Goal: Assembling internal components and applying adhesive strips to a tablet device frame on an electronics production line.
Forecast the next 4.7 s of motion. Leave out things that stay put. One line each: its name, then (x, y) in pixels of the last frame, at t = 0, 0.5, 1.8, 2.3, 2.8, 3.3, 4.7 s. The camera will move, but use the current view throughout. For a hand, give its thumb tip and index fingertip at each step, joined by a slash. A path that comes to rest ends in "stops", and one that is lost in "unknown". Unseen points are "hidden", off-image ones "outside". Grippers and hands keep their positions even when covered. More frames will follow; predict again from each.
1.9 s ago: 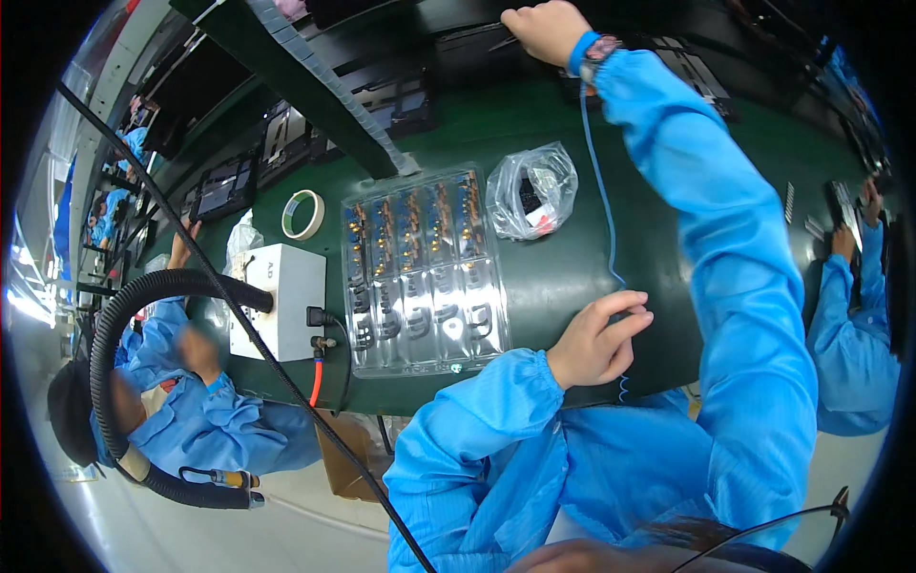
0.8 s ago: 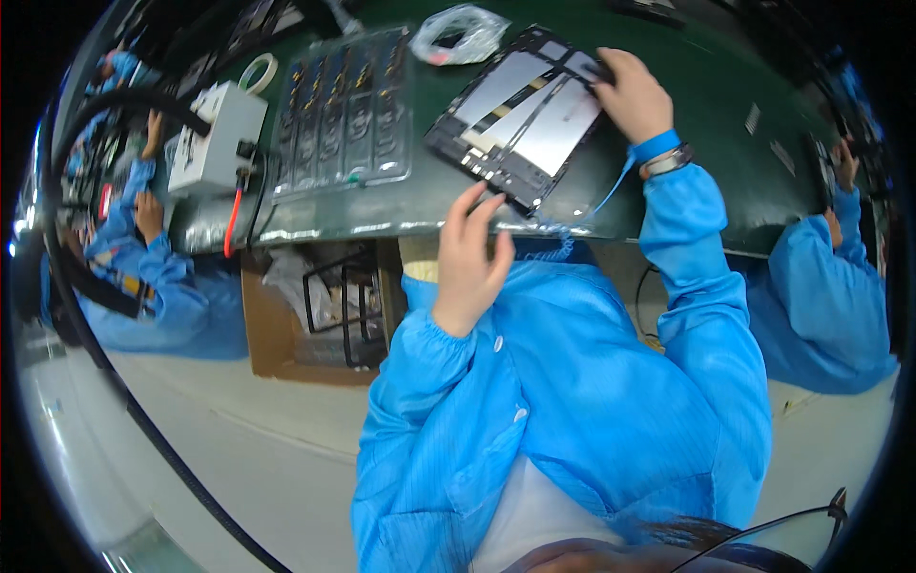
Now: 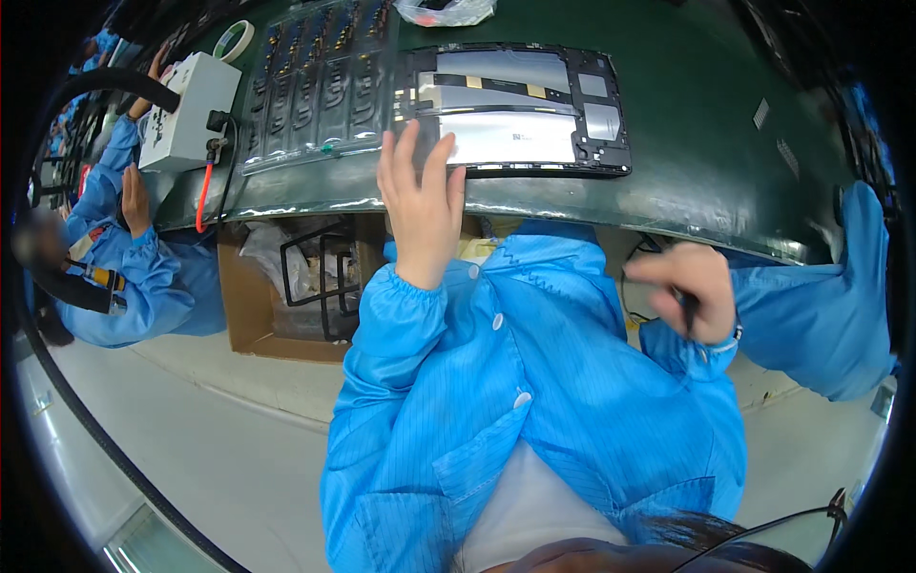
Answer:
black tweezers: (684, 304) (758, 250) outside (498, 2) outside outside (441, 56)
tiny black adhesive pad: hidden hidden hidden hidden hidden (452, 5) (343, 87)
left hand: (458, 173)/(454, 142) (550, 308)/(554, 290) (479, 71)/(464, 43) (476, 73)/(471, 49) (477, 70)/(467, 43) (452, 20)/outside (258, 138)/(289, 83)
right hand: (664, 276)/(654, 254) (805, 277)/(734, 213) (473, 9)/outside (474, 16)/(465, 5) (474, 13)/(463, 4) outside (390, 95)/(374, 68)

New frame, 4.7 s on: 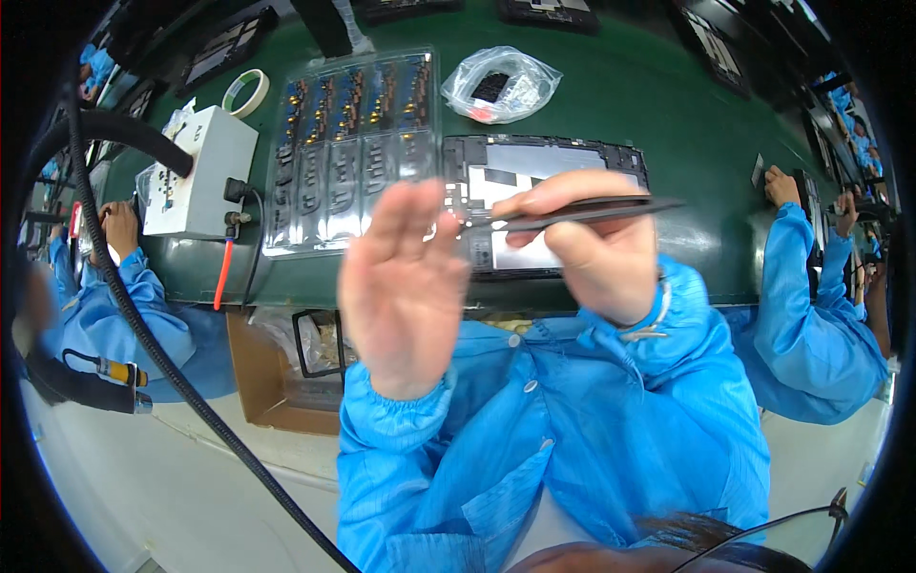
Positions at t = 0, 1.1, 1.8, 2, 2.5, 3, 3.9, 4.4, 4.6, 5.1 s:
black tweezers: (580, 213) (278, 337) (619, 134) (616, 141) (623, 138) (614, 145) (715, 276) (650, 228) (648, 232) (584, 283)
thin black flex cable: hidden hidden hidden hidden hidden hidden hidden (295, 122) (292, 123) (490, 259)
tiny black adhesive pad: (467, 225) (235, 372) (560, 139) (558, 146) hidden hidden hidden hidden hidden hidden
left hand: (334, 252)/(373, 190) (206, 379)/(196, 344) (549, 164)/(550, 145) (545, 167)/(550, 144) (550, 183)/(552, 144) (538, 175)/(544, 140) (305, 207)/(304, 194) (292, 118)/(293, 108) (285, 125)/(285, 116) (448, 276)/(470, 261)
right hand: (526, 247)/(501, 207) (254, 356)/(244, 354) (594, 140)/(584, 130) (586, 153)/(576, 140) (592, 148)/(583, 135) (586, 157)/(574, 143) (667, 246)/(675, 235) (611, 202)/(613, 190) (612, 207)/(609, 195) (562, 303)/(526, 274)

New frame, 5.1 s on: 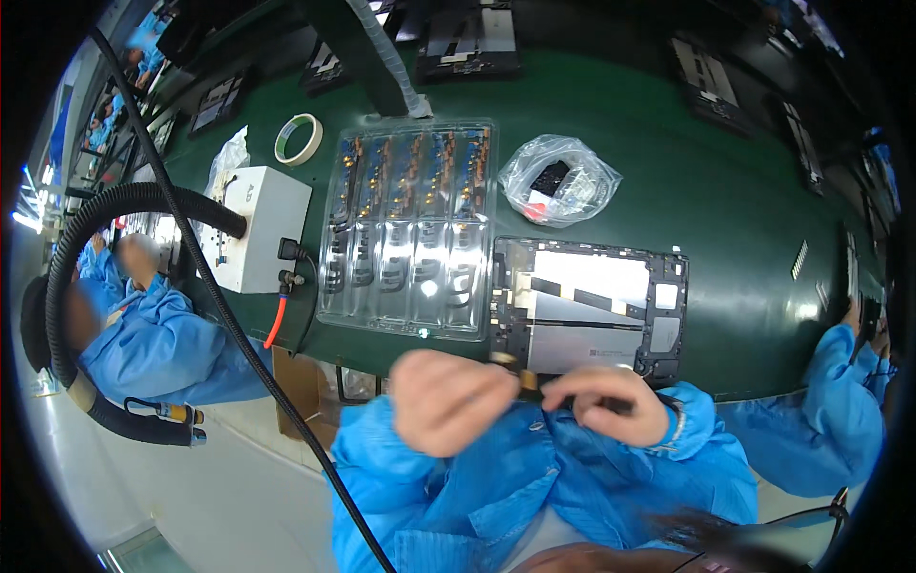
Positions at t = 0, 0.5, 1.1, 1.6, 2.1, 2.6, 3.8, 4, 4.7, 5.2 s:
black tweezers: (601, 404) (599, 386) (583, 433) (557, 449) (544, 449) (574, 441) (621, 425) (618, 430) (704, 433) (608, 294)
thin black flex cable: (521, 378) (558, 352) (550, 362) (493, 399) (480, 396) (515, 406) (568, 364) (567, 370) (659, 400) (602, 248)
left hand: (482, 389)/(502, 389) (555, 424)/(566, 411) (539, 393)/(541, 381) (445, 399)/(444, 393) (323, 397)/(321, 396) (485, 372)/(488, 362) (565, 372)/(563, 368) (560, 372)/(561, 366) (408, 352)/(414, 339) (556, 255)/(597, 219)
right hand: (579, 417)/(551, 392) (560, 387)/(555, 376) (552, 407)/(548, 385) (541, 433)/(525, 407) (524, 437)/(502, 417) (541, 428)/(527, 409) (573, 387)/(580, 371) (569, 393)/(577, 378) (658, 404)/(666, 393) (622, 268)/(613, 253)

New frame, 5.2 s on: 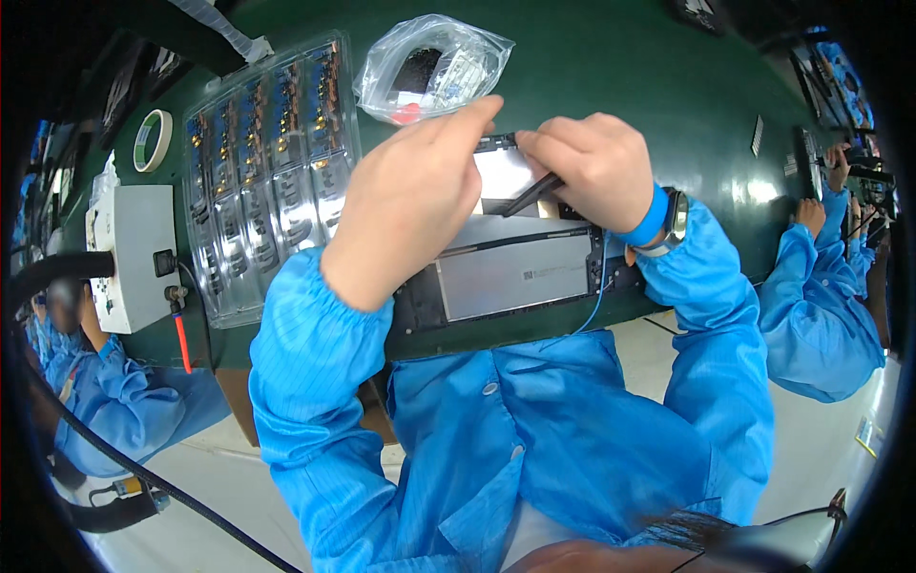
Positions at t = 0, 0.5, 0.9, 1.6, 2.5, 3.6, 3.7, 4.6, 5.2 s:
black and silver tablet frame: (508, 241) (508, 241) (508, 241) (508, 241) (508, 241) (492, 240) (493, 244) (739, 319) (528, 242)
black tweezers: (532, 193) (522, 212) (668, 165) (658, 166) (641, 192) (553, 189) (552, 190) (596, 170) (632, 154)
thin black flex cable: (512, 139) (514, 144) (574, 144) (574, 144) (574, 144) hidden hidden hidden hidden
left hand: (448, 157)/(492, 99) (477, 174)/(511, 85) (489, 178)/(539, 118) (454, 209)/(512, 154) (486, 200)/(508, 174) (512, 357)/(528, 314) (511, 355)/(526, 317) (615, 326)/(698, 321) (617, 313)/(617, 290)
right hand: (544, 159)/(528, 142) (539, 180)/(518, 148) (646, 145)/(636, 124) (628, 163)/(626, 144) (621, 168)/(622, 148) (562, 166)/(518, 145) (564, 172)/(520, 153) (705, 107)/(690, 61) (634, 149)/(592, 108)

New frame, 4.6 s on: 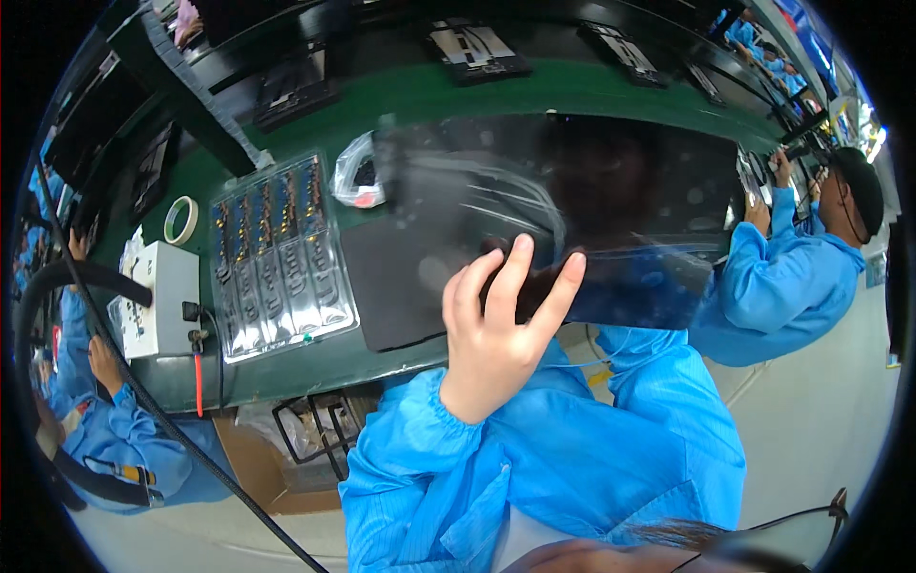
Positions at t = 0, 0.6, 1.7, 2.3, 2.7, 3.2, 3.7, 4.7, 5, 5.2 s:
black and silver tablet frame: (555, 222) (437, 242) (513, 209) (536, 193) (500, 112) (443, 62) (334, 81) stops
black and silver tablet frame: (477, 50) (477, 50) (477, 50) (420, 49) (387, 25) (422, 167) (476, 194) (485, 266) (443, 283) (443, 283)
black tweezers: (490, 207) (506, 186) (577, 270) (570, 263) (532, 159) hidden hidden (592, 202) (579, 173) (453, 112)
left hand: (525, 304)/(573, 265) (534, 303)/(531, 288) (477, 340)/(452, 267) (425, 75)/(416, 77) (383, 35)/(381, 41) (310, 207)/(321, 197) (346, 219)/(363, 208) (377, 164)/(356, 129) (406, 228)/(395, 192) (415, 225)/(402, 192)
right hand: (528, 130)/(516, 106) (508, 182)/(472, 165) (570, 265)/(559, 230) (568, 250)/(560, 217) (538, 152)/(528, 123) (471, 91)/(466, 70) (589, 99)/(548, 109) (568, 215)/(549, 204) (548, 180)/(546, 180) (412, 125)/(408, 155)

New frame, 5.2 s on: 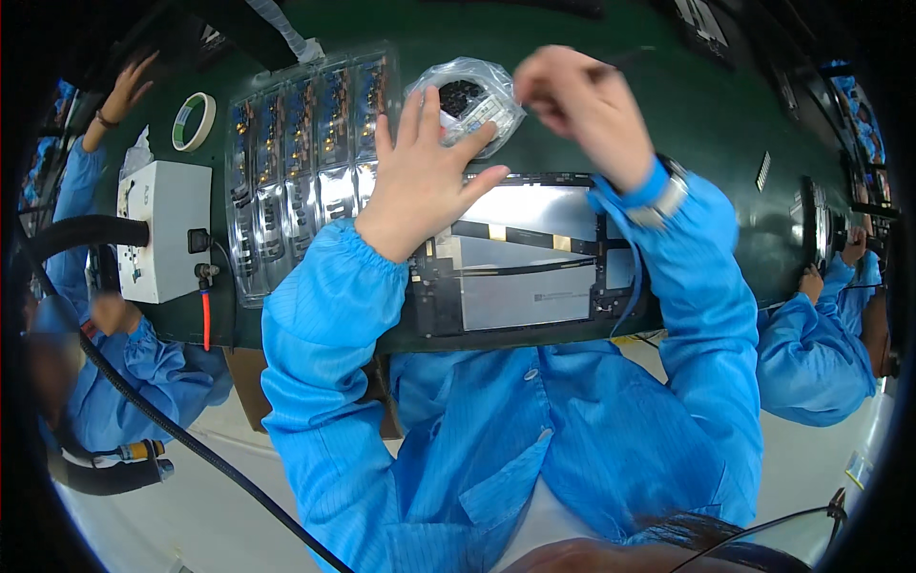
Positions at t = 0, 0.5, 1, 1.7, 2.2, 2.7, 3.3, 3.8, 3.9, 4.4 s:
black tweezers: (608, 67) (516, 81) (521, 74) (595, 142) (585, 268) (609, 277) (303, 413) (202, 440) (194, 412) (321, 424)
tiny black adhesive pad: hidden hidden hidden (503, 191) (434, 288) (487, 306) (271, 453) (191, 455) (186, 432) (290, 452)
left hand: (499, 175)/(489, 128) (507, 180)/(494, 132) (505, 173)/(494, 127) (484, 216)/(490, 179) (399, 308)/(415, 265) (467, 311)/(476, 279) (227, 400)/(225, 378) (206, 444)/(194, 429) (205, 436)/(191, 421) (225, 402)/(210, 373)
right hand: (549, 65)/(524, 96) (482, 100)/(477, 87) (487, 91)/(480, 79) (559, 155)/(521, 146) (517, 302)/(488, 252) (556, 307)/(533, 275) (280, 430)/(268, 420) (193, 449)/(192, 444) (193, 435)/(190, 430) (315, 436)/(301, 433)

